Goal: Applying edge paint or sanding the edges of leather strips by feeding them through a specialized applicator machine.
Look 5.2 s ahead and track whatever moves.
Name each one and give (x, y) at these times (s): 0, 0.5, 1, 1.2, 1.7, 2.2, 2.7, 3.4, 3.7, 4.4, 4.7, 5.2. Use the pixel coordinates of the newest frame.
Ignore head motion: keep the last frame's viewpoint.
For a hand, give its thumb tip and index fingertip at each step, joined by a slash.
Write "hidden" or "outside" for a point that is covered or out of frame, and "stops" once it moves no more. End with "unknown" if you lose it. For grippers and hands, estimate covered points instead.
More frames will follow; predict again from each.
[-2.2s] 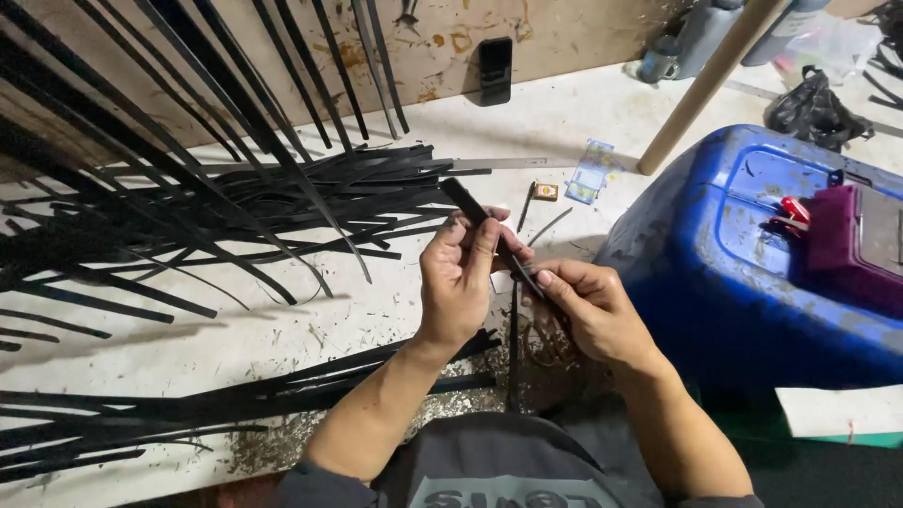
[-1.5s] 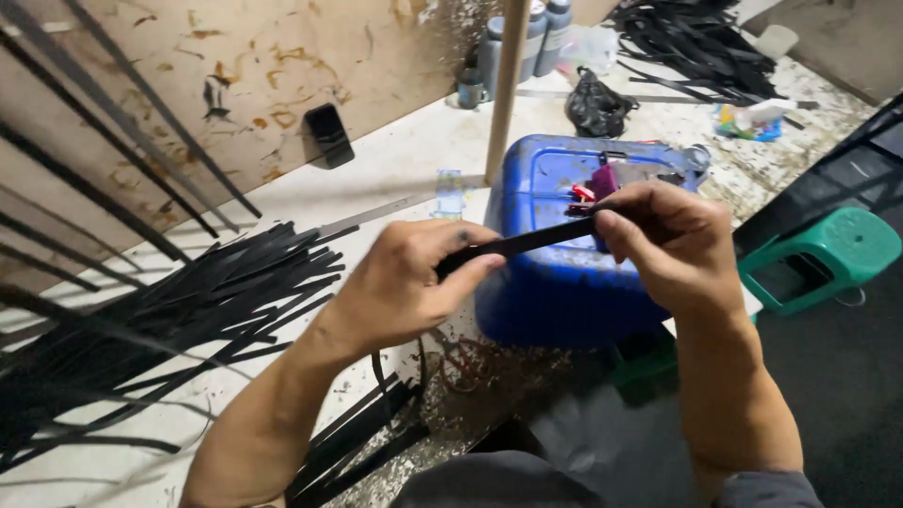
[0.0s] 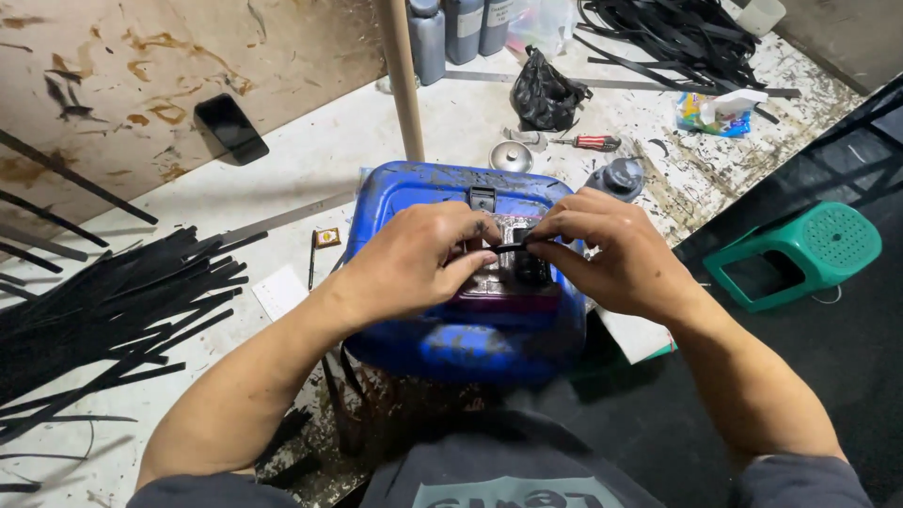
black leather strip: (509, 247) (500, 241) (496, 242) (498, 243) (526, 243) (532, 240) (526, 240) (538, 243) (526, 244) (537, 247) stops
left hand: (489, 258)/(497, 240) (478, 248)/(477, 238) (473, 248)/(473, 242) (475, 249)/(475, 244) (496, 255)/(498, 250) (505, 254)/(505, 254) (514, 246)/(500, 251) stops
right hand: (528, 243)/(530, 240) (529, 235)/(525, 236) (526, 237)/(520, 238) (526, 238)/(520, 237) (555, 238)/(553, 242) (553, 237)/(551, 245) (540, 243)/(542, 241) (565, 247)/(573, 238) (538, 250)/(537, 240) (561, 255)/(566, 240) (549, 258)/(547, 241) (550, 255)/(549, 243)

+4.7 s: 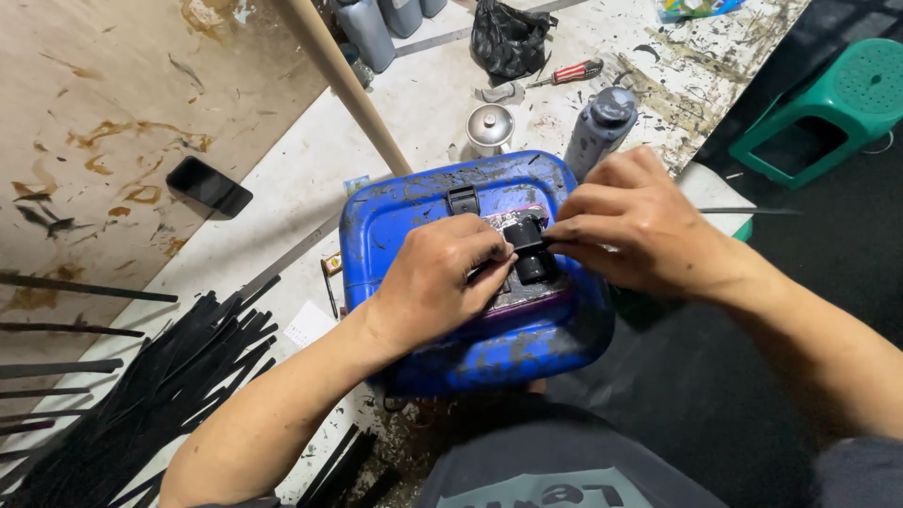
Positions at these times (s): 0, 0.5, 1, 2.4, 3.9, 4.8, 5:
black leather strip: (531, 246) (532, 246) (529, 248) (534, 250) (532, 252) (531, 251) (558, 246)
right hand: (553, 250)/(547, 233) (553, 247)/(549, 234) (551, 252)/(543, 235) (556, 255)/(553, 239) (549, 255)/(555, 245) (551, 254)/(546, 244) (596, 244)/(604, 236)

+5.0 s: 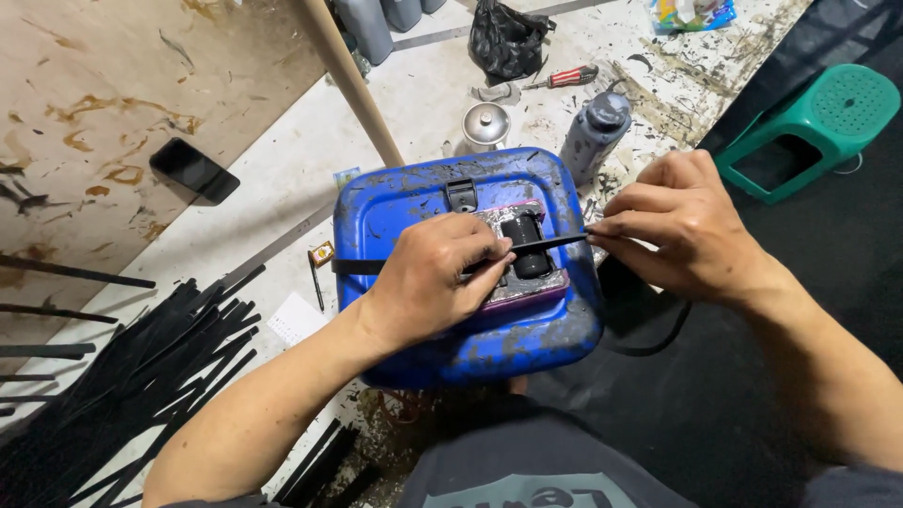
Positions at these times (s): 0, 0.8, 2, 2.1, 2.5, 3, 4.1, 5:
black leather strip: (553, 243) (534, 247) (539, 246) (525, 248) (534, 247) (529, 250) (533, 247) (545, 242)
right hand: (589, 242)/(597, 235) (559, 249)/(558, 238) (565, 248)/(568, 239) (541, 253)/(539, 243) (557, 251)/(558, 241) (546, 253)/(545, 244) (556, 251)/(563, 245) (568, 237)/(575, 231)

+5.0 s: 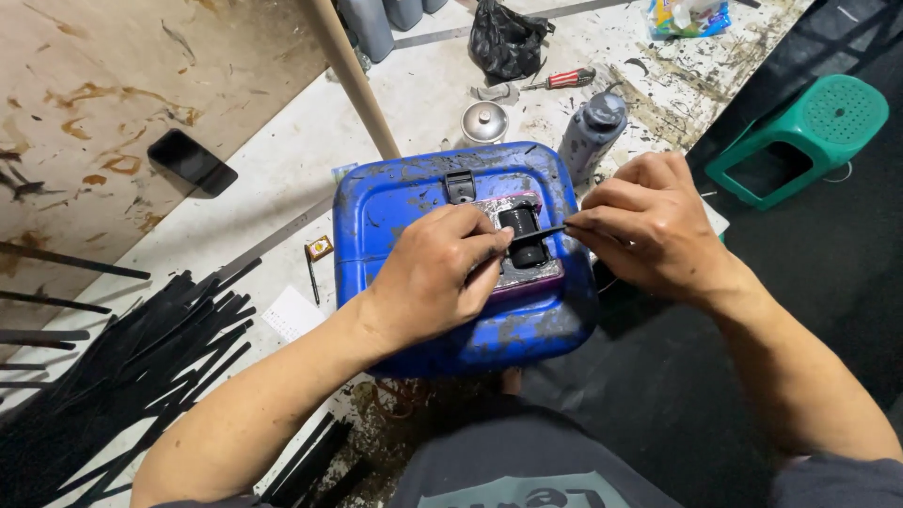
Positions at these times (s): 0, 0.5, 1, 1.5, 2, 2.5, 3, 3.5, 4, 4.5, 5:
black leather strip: (543, 233) (560, 229) (611, 262) (639, 347) (718, 423) (710, 479) outside outside outside outside outside
left hand: (501, 253)/(508, 245) (484, 265)/(516, 224) (566, 313)/(559, 297) (615, 348)/(605, 356) (693, 434)/(687, 435) outside outside outside outside outside outside
right hand: (566, 229)/(573, 223) (582, 229)/(587, 221) (640, 269)/(651, 269) (667, 360)/(678, 376) (727, 434)/(752, 430) (710, 459)/(737, 453) (718, 503)/(742, 502) outside outside outside outside

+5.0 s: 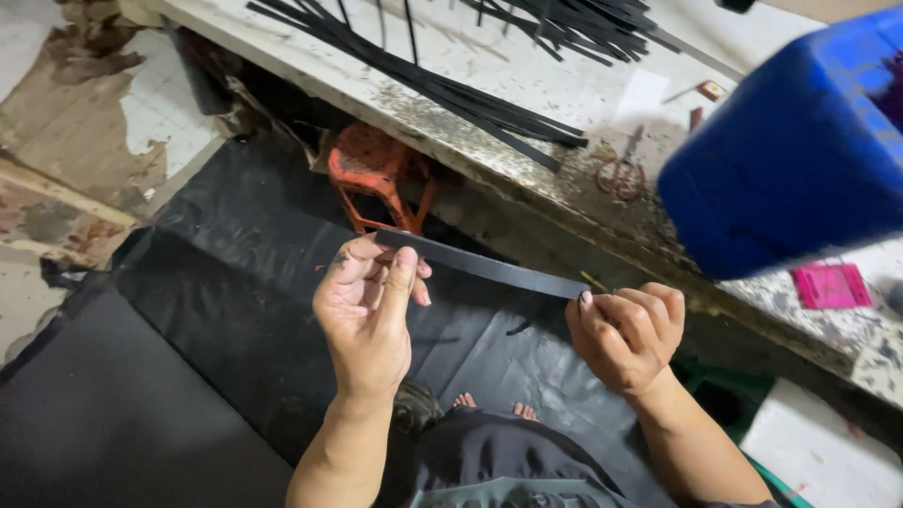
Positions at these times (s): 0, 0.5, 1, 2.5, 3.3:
black leather strip: (501, 272) (366, 216) (273, 142) outside outside
left hand: (406, 253)/(406, 246) (273, 210)/(268, 197) (192, 122)/(188, 107) outside outside
right hand: (585, 294)/(581, 313) (439, 237)/(444, 249) (345, 181)/(361, 190) (57, 151)/(60, 168) outside

